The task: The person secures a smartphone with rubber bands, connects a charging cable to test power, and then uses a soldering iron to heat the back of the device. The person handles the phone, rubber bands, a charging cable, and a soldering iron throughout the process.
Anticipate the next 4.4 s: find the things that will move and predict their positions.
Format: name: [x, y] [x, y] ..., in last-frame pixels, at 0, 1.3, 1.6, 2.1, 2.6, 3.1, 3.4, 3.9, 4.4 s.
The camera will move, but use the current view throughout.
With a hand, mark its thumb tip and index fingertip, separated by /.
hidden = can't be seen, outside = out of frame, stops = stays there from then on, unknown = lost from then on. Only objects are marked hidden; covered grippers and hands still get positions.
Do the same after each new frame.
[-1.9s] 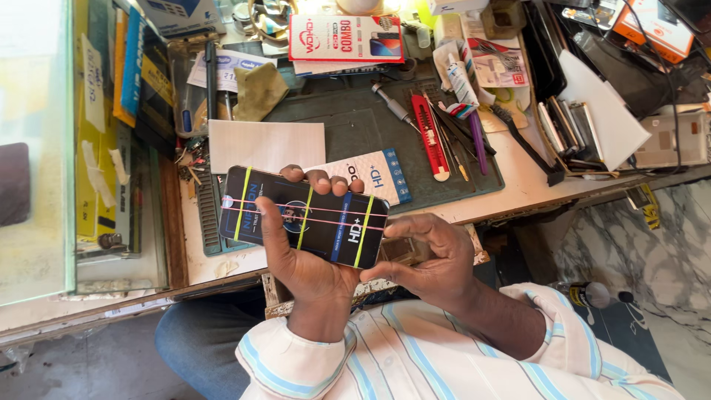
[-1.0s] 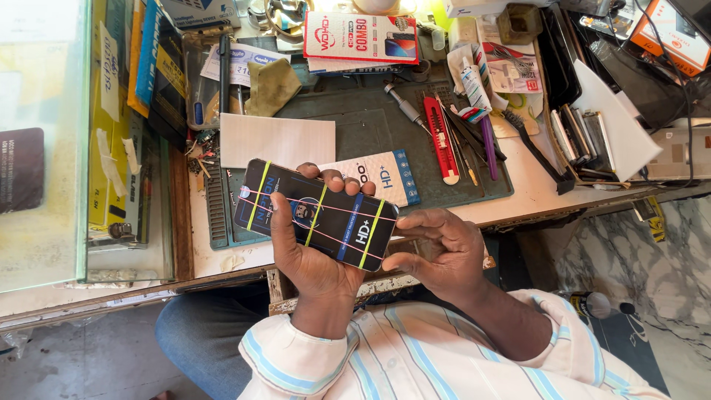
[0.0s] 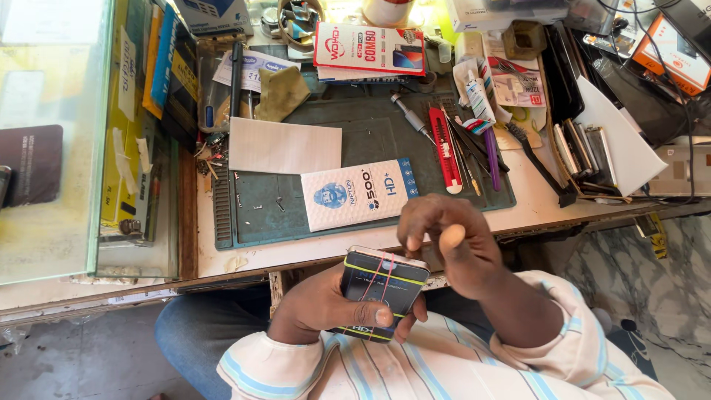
pink smartphone wrapped in rubber bands: [380, 291] [379, 291] [380, 303] [376, 294] [330, 198] [331, 203] [331, 204] [354, 202] [355, 214]
left hand: [387, 318]/[418, 298] [390, 315]/[416, 307] [396, 326]/[410, 324] [387, 313]/[408, 309] [303, 169]/[352, 167] [305, 171]/[346, 169] [306, 170]/[346, 167] [319, 185]/[371, 164] [284, 214]/[371, 155]
right hand: [461, 240]/[419, 245] [411, 242]/[382, 224] [424, 260]/[382, 249] [405, 237]/[375, 231] [411, 241]/[407, 198] [396, 244]/[393, 209] [398, 239]/[393, 207] [361, 278]/[384, 180] [365, 274]/[384, 185]

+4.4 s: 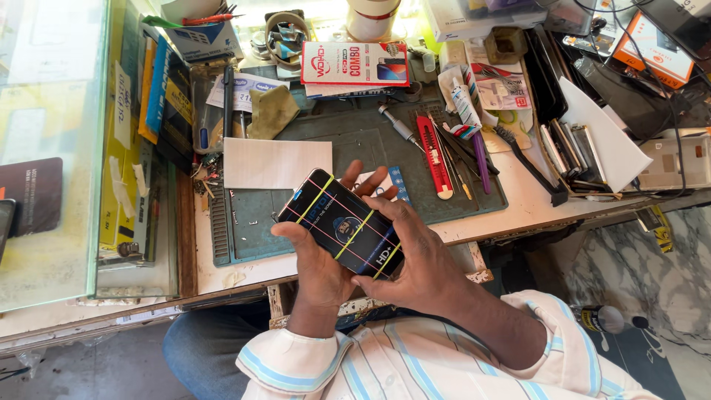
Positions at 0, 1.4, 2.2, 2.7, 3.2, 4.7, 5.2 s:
pink smartphone wrapped in rubber bands: [343, 224] [397, 195] [388, 204] [387, 225] [387, 239] [472, 210] [465, 204]
white and blue HD+ screen protector sleeve: [378, 187] [378, 187] [378, 187] [378, 187] [378, 187] [374, 200] [359, 178]
left hand: [272, 228]/[357, 167] [357, 203]/[357, 172] [360, 203]/[357, 182] [343, 194]/[349, 179] [346, 244]/[339, 190] [357, 233]/[340, 169] [346, 205]/[336, 154]
right hand: [358, 283]/[372, 195] [454, 208]/[379, 208] [439, 212]/[366, 212] [436, 248]/[366, 235] [423, 298]/[386, 230] [464, 263]/[485, 195] [461, 256]/[477, 191]

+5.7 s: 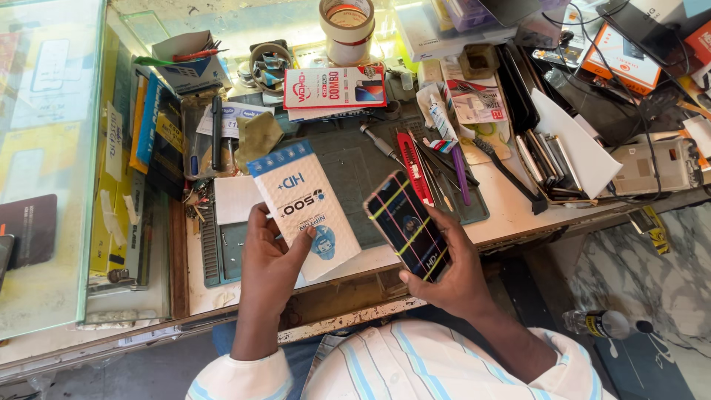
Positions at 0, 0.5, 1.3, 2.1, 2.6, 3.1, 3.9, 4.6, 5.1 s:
pink smartphone wrapped in rubber bands: [408, 228] [375, 226] [351, 239] [344, 222] [325, 207] [324, 208] [326, 210] [330, 210] [283, 213]
white and blue HD+ screen protector sleeve: [304, 210] [308, 216] [307, 196] stops
left hand: [312, 227]/[286, 199] [309, 239]/[273, 194] [312, 229]/[313, 208] [317, 223]/[305, 189] [373, 236]/[358, 193] [376, 239]/[369, 193] [377, 236]/[368, 195] [362, 236]/[359, 205] [276, 268]/[266, 222]
right hand: [405, 275]/[427, 208] [379, 273]/[397, 202] [362, 274]/[368, 211] [360, 263]/[365, 194] [353, 264]/[368, 198] [352, 268]/[369, 195] [351, 268]/[367, 199] [357, 257]/[369, 197] [325, 259]/[329, 195]

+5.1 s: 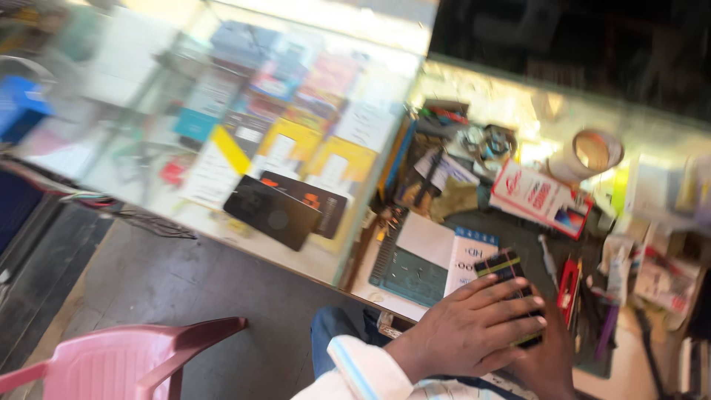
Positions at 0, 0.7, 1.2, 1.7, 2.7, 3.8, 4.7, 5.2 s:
pink smartphone wrapped in rubber bands: [510, 294] [265, 336] [105, 312] [43, 226] outside outside outside outside
left hand: [524, 355]/[538, 323] outside/[225, 238] [120, 358]/[69, 267] [51, 269]/outside outside outside outside outside
right hand: [500, 334]/[533, 290] [322, 395]/[288, 259] [154, 352]/[79, 253] [103, 263]/[28, 166] outside outside outside outside

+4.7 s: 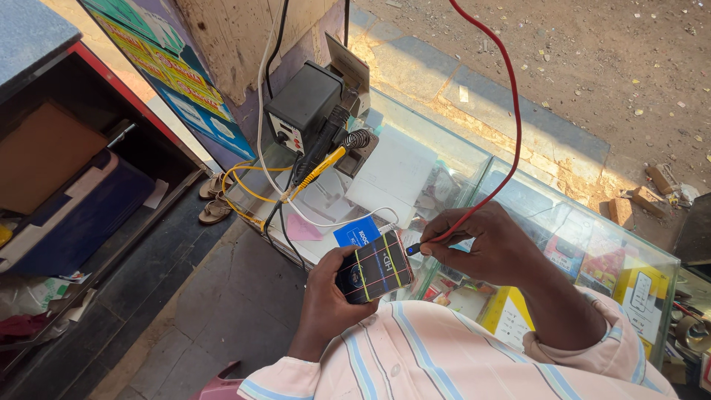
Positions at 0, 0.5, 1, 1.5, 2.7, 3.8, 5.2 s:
pink smartphone wrapped in rubber bands: [371, 271] [376, 275] [380, 277] [379, 281] [376, 294] [378, 304] [389, 303]
red charging cable: [518, 122] [522, 126] [547, 132] [531, 142] [491, 142] [438, 133] [459, 140]
left hand: [380, 297]/[362, 251] [379, 299]/[360, 252] [381, 302]/[363, 253] [380, 304]/[362, 255] [388, 322]/[393, 275] [348, 305]/[408, 284] [375, 310]/[412, 279]
right hand: [429, 253]/[427, 244] [439, 255]/[432, 244] [450, 264]/[443, 254] [451, 271]/[443, 261] [407, 273]/[406, 261] [393, 252]/[393, 244] [412, 267]/[408, 256]

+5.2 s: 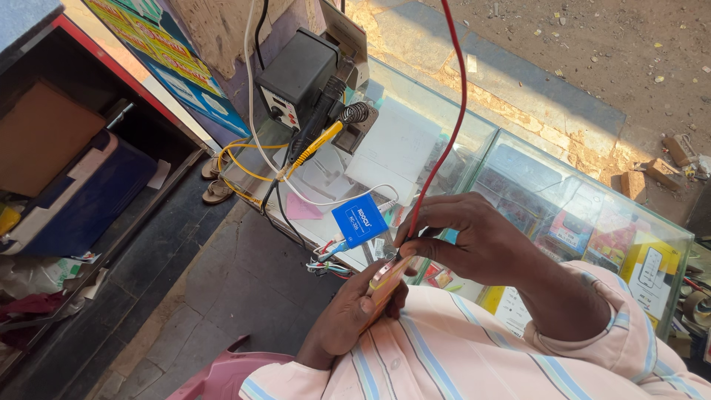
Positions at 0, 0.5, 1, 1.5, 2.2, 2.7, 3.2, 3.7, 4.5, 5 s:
pink smartphone wrapped in rubber bands: [383, 289] [393, 259] [403, 260] [403, 261] [400, 257] [397, 257] [396, 259] [394, 255] [392, 257] [401, 254]
red charging cable: [460, 120] [542, 108] [615, 117] [611, 103] [581, 92] [568, 91] [567, 98] [567, 100] [557, 102] [570, 85]
left hand: [367, 295]/[408, 265] [426, 300]/[381, 220] [397, 292]/[378, 226] [388, 292]/[372, 225] [400, 295]/[362, 218] [393, 294]/[358, 218] [393, 297]/[353, 219] [394, 292]/[340, 217] [393, 294]/[341, 221] [399, 301]/[311, 230]
right hand: [406, 252]/[403, 241] [421, 307]/[395, 207] [461, 292]/[429, 215] [463, 283]/[439, 217] [464, 273]/[435, 204] [458, 272]/[429, 207] [455, 277]/[426, 209] [452, 276]/[425, 204] [450, 276]/[421, 208] [464, 268]/[438, 195]

